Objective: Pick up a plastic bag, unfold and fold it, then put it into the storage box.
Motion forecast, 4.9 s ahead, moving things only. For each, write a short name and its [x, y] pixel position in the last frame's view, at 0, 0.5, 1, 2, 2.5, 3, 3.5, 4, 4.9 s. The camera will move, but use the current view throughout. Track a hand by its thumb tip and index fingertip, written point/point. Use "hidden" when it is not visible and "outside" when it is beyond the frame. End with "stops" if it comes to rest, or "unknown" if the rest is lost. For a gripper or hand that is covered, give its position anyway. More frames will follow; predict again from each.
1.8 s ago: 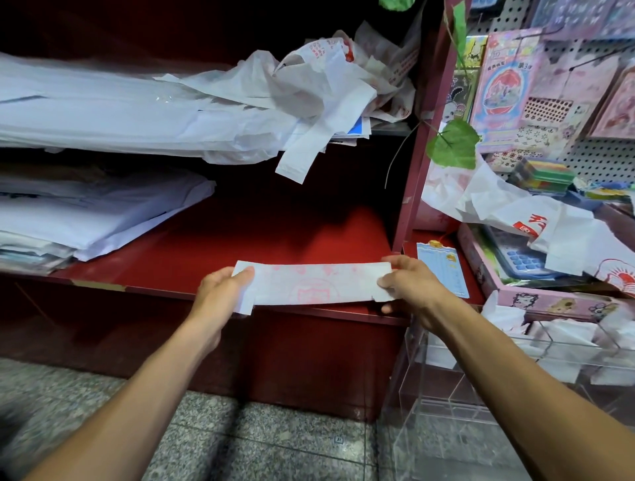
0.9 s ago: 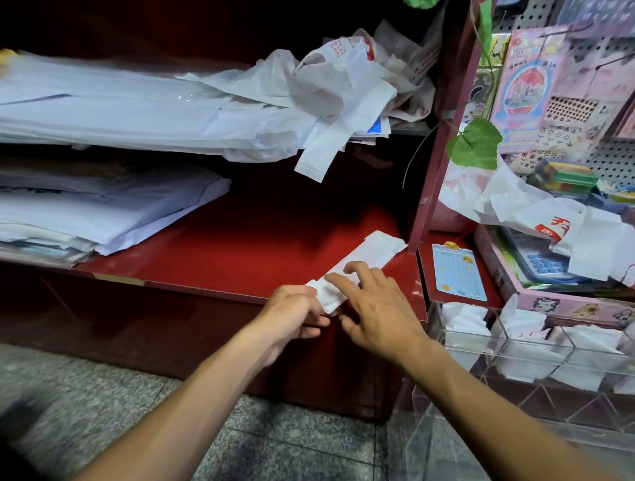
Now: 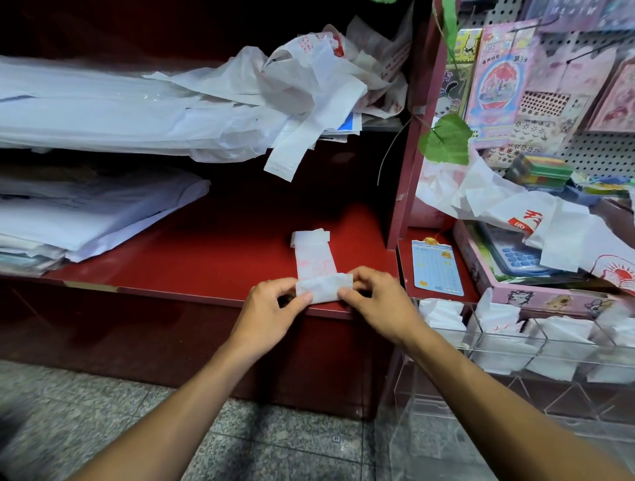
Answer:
white plastic bag with faint pink print: [317, 270] [318, 273] [319, 278] [314, 285] [320, 291] [323, 296] [324, 294] [405, 271] outside
left hand: [311, 293]/[313, 289] [328, 305]/[311, 264] [314, 311]/[315, 288] [323, 311]/[311, 282] [316, 300]/[307, 285] [308, 289]/[309, 276] [324, 292]/[322, 292] [397, 275]/[390, 249] outside
right hand: [340, 290]/[341, 285] [342, 281]/[350, 279] [324, 315]/[327, 287] [326, 311]/[320, 287] [328, 298]/[333, 299] [330, 285]/[341, 267] [332, 294]/[334, 295] [418, 283]/[420, 279] outside

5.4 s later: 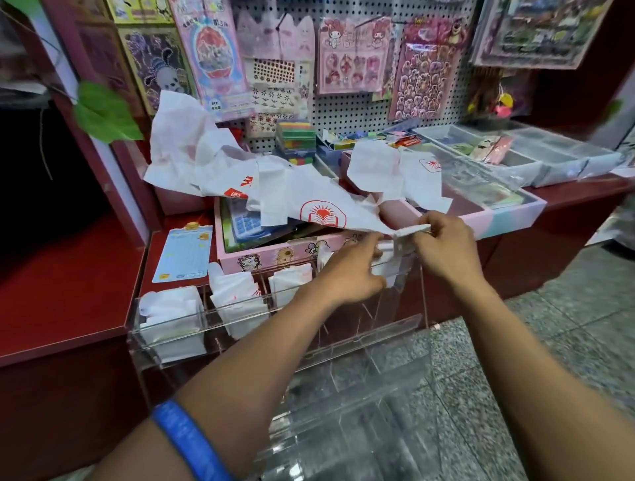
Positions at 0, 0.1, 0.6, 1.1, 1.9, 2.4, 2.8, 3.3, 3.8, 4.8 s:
white plastic bag with faint pink print: [411, 232] [396, 240] [385, 240] [387, 256] [386, 251] stops
white plastic bag with red sun logo: [321, 202] [321, 202] [321, 202] [321, 202] [297, 182] [214, 247] [163, 335] [71, 379] [122, 339] [158, 338]
white plastic bag with large red lettering: [243, 184] [243, 184] [243, 184] [243, 184] [243, 184] [144, 241] [208, 286] [151, 315] [220, 134] [298, 188]
left hand: [384, 284]/[384, 240] [381, 277]/[382, 233] [388, 254]/[382, 227] [376, 252]/[379, 240] [220, 257]/[231, 248] [170, 259]/[174, 257] [68, 328]/[69, 307] outside [3, 334]/outside [56, 310]/[48, 291]
right hand: [417, 236]/[411, 236] [406, 243]/[399, 247] [398, 243]/[384, 237] [405, 248]/[398, 246] [306, 229]/[307, 195] [181, 297]/[159, 296] [195, 254]/[208, 228] [118, 310]/[136, 285] [214, 163]/[221, 166] [275, 249]/[284, 191]

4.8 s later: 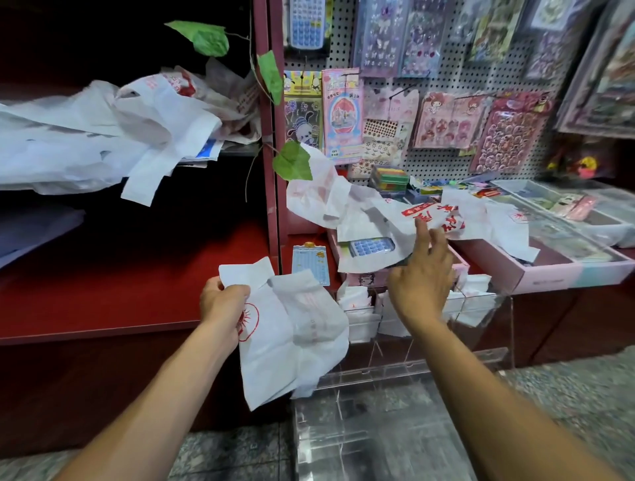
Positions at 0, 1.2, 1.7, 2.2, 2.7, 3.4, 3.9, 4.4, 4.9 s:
white plastic bag with red sun logo: [288, 329] [230, 346] [247, 300] [202, 292] [199, 295] [210, 297] [212, 295] [211, 296] [201, 297]
white plastic bag with large red lettering: [412, 226] [410, 246] stops
left hand: [245, 293]/[239, 279] [226, 279]/[235, 282] [185, 314]/[188, 282] [139, 285]/[146, 283] [149, 306]/[147, 294] [175, 296]/[185, 287] [166, 275]/[173, 269] [165, 262]/[157, 248] [174, 276]/[169, 272]
right hand: [402, 271]/[416, 229] [240, 302]/[232, 288] [267, 262]/[264, 259] [257, 281]/[253, 268] [186, 323]/[187, 277] [215, 337]/[190, 308] [214, 335]/[188, 308] [213, 334]/[187, 312] [197, 339]/[176, 316]

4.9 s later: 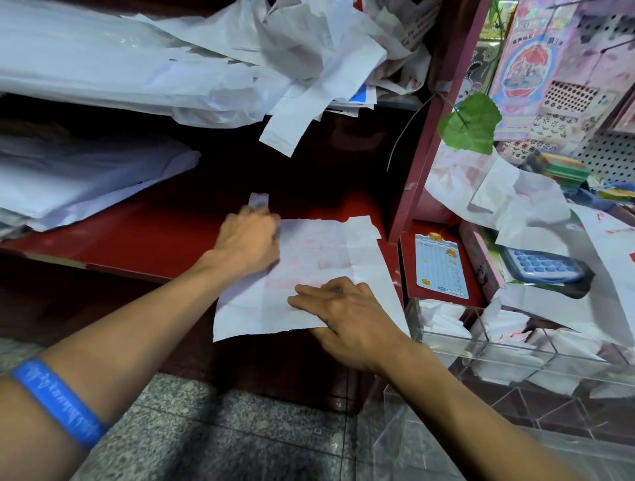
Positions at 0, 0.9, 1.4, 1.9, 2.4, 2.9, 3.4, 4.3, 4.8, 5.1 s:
white plastic bag with red sun logo: [308, 275] [304, 291] [296, 275] [291, 272] [298, 254] [293, 255] [296, 255] [298, 255] [298, 262] [300, 276]
left hand: [282, 243]/[277, 237] [296, 285]/[292, 265] [296, 262]/[289, 242] [205, 318]/[242, 279] [222, 266]/[226, 266] [212, 279]/[221, 267] [214, 271]/[223, 267] [248, 275]/[243, 276] [257, 304]/[259, 268] [237, 312]/[254, 265]
right hand: [305, 327]/[284, 293] [339, 218]/[346, 186] [331, 299]/[333, 285] [348, 317]/[337, 282] [364, 266]/[358, 270] [354, 265]/[371, 247] [353, 266]/[352, 271] [246, 326]/[248, 263] [352, 352]/[362, 302] [350, 329]/[345, 271]

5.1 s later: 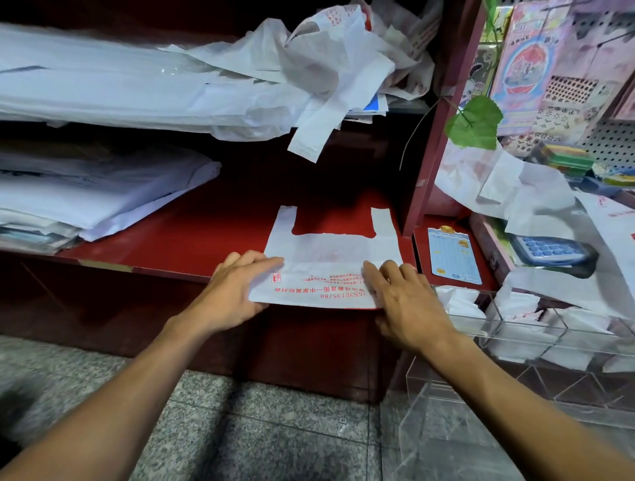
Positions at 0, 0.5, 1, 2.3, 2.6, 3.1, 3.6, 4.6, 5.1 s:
white plastic bag with red sun logo: [325, 269] [330, 271] [333, 255] [326, 278] [327, 249] [323, 259] [330, 262] [325, 275] [326, 249]
left hand: [271, 304]/[283, 261] [265, 297]/[273, 267] [262, 266]/[263, 255] [253, 277]/[269, 268] [256, 261]/[257, 245] [276, 302]/[275, 265] [259, 242]/[260, 231] [300, 304]/[285, 267] [298, 289]/[293, 248]
right hand: [374, 315]/[366, 263] [389, 304]/[382, 284] [387, 264]/[396, 244] [391, 285]/[383, 280] [397, 259]/[399, 265] [368, 280]/[374, 265] [395, 240]/[392, 246] [382, 272]/[383, 267] [359, 279]/[355, 245]

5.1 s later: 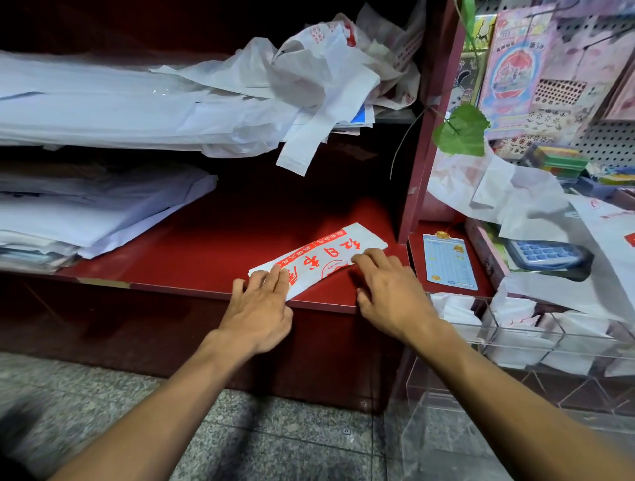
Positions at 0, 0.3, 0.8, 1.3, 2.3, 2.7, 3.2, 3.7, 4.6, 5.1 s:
white plastic bag with red sun logo: [319, 260] [335, 257] [332, 268] [335, 263] [340, 267] [338, 272] [332, 274] [332, 283] [336, 282] [331, 291]
left hand: [293, 301]/[287, 260] [324, 324]/[330, 262] [304, 307]/[312, 289] [309, 281]/[310, 264] [313, 289]/[315, 290] [315, 285]/[313, 268] [323, 303]/[323, 280] [309, 308]/[317, 285] [314, 284]/[311, 264] [317, 309]/[319, 286]
right hand: [353, 289]/[348, 255] [341, 319]/[324, 276] [347, 303]/[350, 297] [359, 280]/[362, 280] [361, 292]/[359, 288] [364, 280]/[370, 260] [348, 307]/[348, 274] [354, 304]/[349, 293] [361, 275]/[369, 267] [360, 280]/[354, 282]

